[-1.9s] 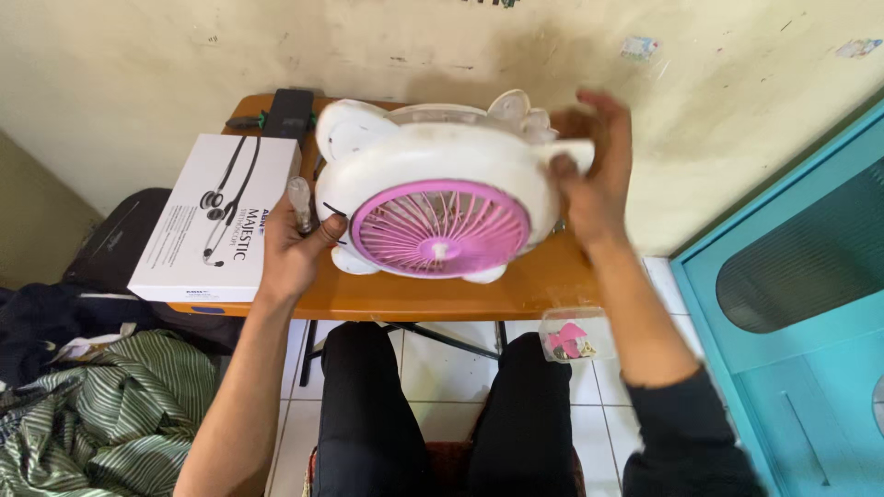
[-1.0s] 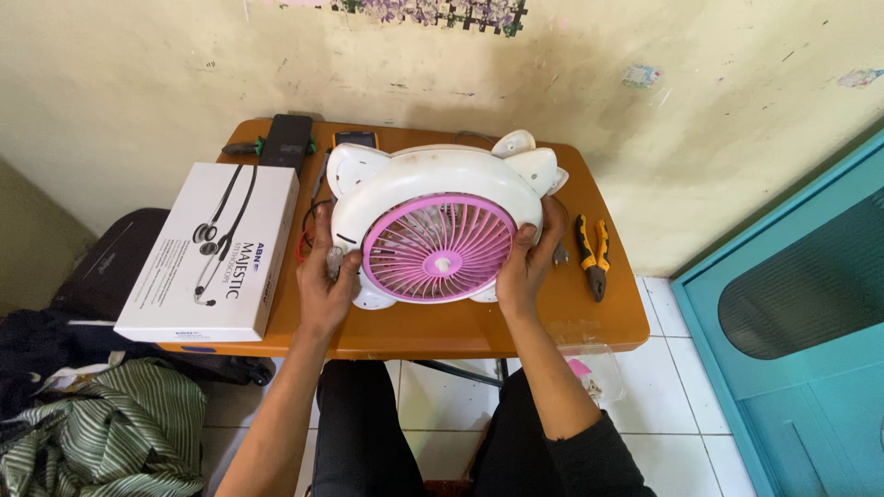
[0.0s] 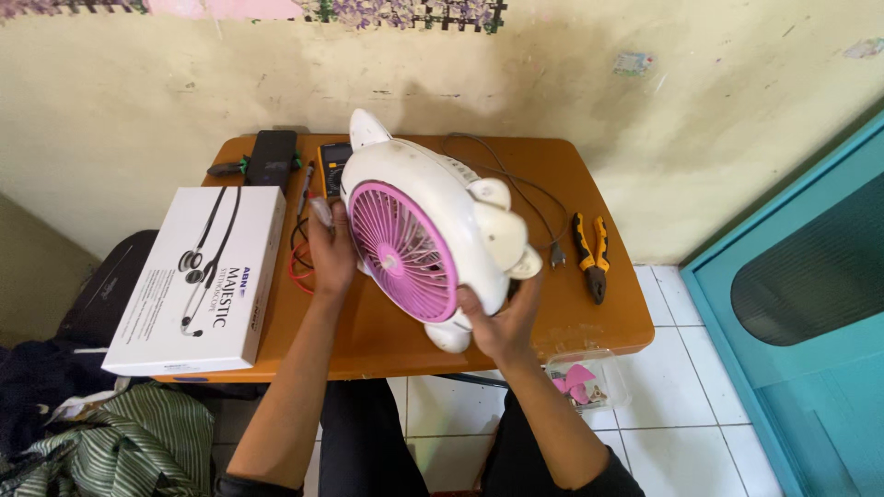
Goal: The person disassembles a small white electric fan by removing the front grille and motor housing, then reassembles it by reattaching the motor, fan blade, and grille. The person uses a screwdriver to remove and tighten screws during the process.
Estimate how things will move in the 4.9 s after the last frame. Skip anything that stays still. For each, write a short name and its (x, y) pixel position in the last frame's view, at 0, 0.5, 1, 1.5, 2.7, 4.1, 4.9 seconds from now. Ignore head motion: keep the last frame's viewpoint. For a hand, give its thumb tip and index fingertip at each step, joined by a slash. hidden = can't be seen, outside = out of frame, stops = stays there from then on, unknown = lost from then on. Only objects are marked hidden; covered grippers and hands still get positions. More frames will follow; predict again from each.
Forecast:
white fan front cover with pink grille: (412, 237) (428, 234) (398, 216) (391, 199) (360, 227) stops
white fan rear cage with blade: (463, 200) (473, 236) (444, 232) (433, 217) (510, 287) stops
clear and yellow screwdriver: (322, 213) (407, 345) (344, 301) (345, 296) (549, 359) (556, 394) (560, 392)
left hand: (339, 205)/(340, 205) (435, 341)/(392, 285) (387, 303)/(369, 271) (381, 291)/(354, 264) (434, 390)/(437, 373) (504, 417)/(520, 401) (518, 415)/(521, 401)
right hand: (463, 291)/(508, 244) (411, 306)/(444, 283) (426, 317)/(440, 332) (505, 310)/(511, 322) (556, 364)/(559, 349) (570, 383)/(573, 366) (597, 376)/(591, 365)

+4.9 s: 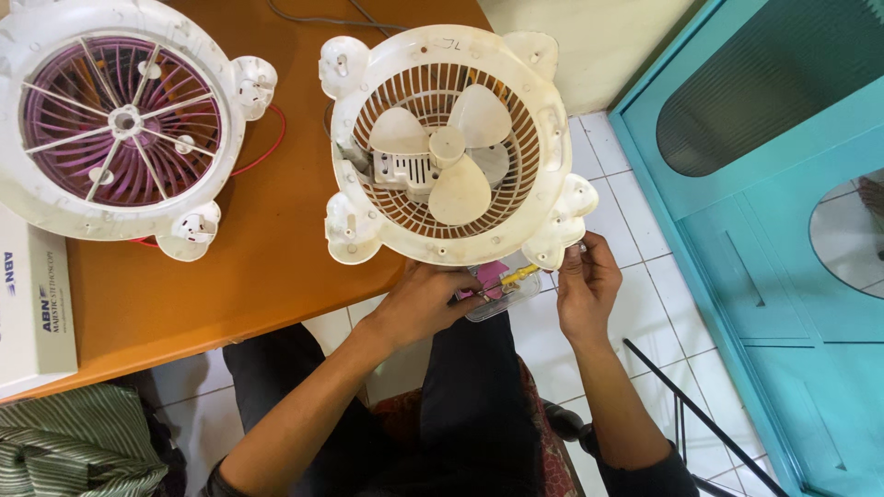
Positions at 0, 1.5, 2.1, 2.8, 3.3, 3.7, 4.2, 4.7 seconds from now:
white fan front cover with pink grille: (123, 121) (126, 78) (141, 78) (178, 64) (236, 39) (124, 27) (175, 31) (151, 16)
white fan rear cage with blade: (447, 149) (434, 74) (333, 66) (359, 54) (411, 76) (414, 58) (420, 59) (409, 62)
clear and yellow screwdriver: (528, 271) (595, 137) (440, 22) outside (440, 91) outside hidden hidden
left hand: (480, 308)/(482, 290) outside (1, 43)/(23, 26) outside outside (354, 206)/outside (341, 185)/outside (326, 152)/outside
right hand: (572, 247)/(564, 233) (581, 38)/(577, 7) outside outside outside outside outside outside

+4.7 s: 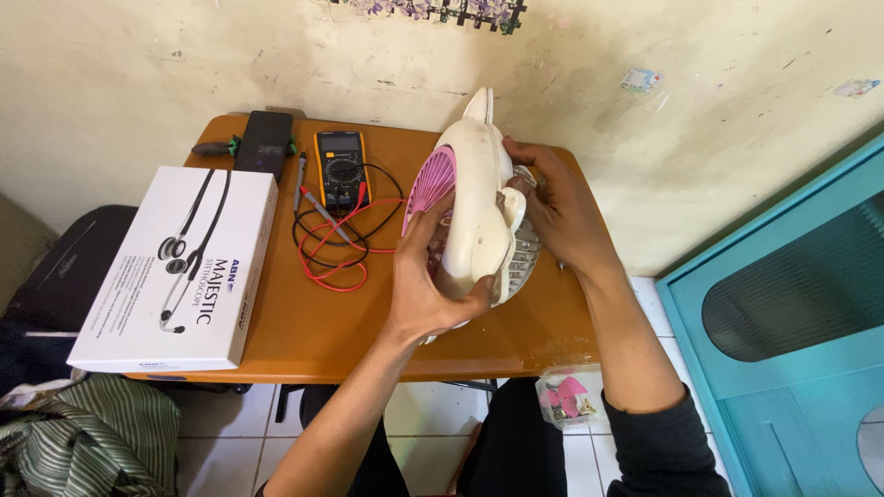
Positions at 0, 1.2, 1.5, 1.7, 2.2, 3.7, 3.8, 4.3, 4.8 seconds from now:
white fan front cover with pink grille: (460, 214) (460, 206) (460, 197) (445, 205) (425, 177) (426, 157) (424, 148) (427, 152) (434, 154)
white fan rear cage with blade: (514, 235) (513, 235) (506, 231) (483, 239) (458, 232) (452, 221) stops
left hand: (486, 281)/(458, 193) (527, 311)/(463, 197) (474, 276)/(448, 186) (432, 278)/(432, 185) (334, 189)/(378, 160) (465, 92)/(454, 75) (469, 93)/(467, 84) (484, 96)/(478, 93) (493, 120)/(460, 62)
right hand: (512, 183)/(509, 149) (505, 182)/(499, 147) (503, 173)/(499, 133) (511, 193)/(472, 142) (490, 185)/(471, 138) (478, 133)/(495, 99) (481, 128)/(491, 97) (480, 117)/(494, 105) (475, 127)/(486, 100)

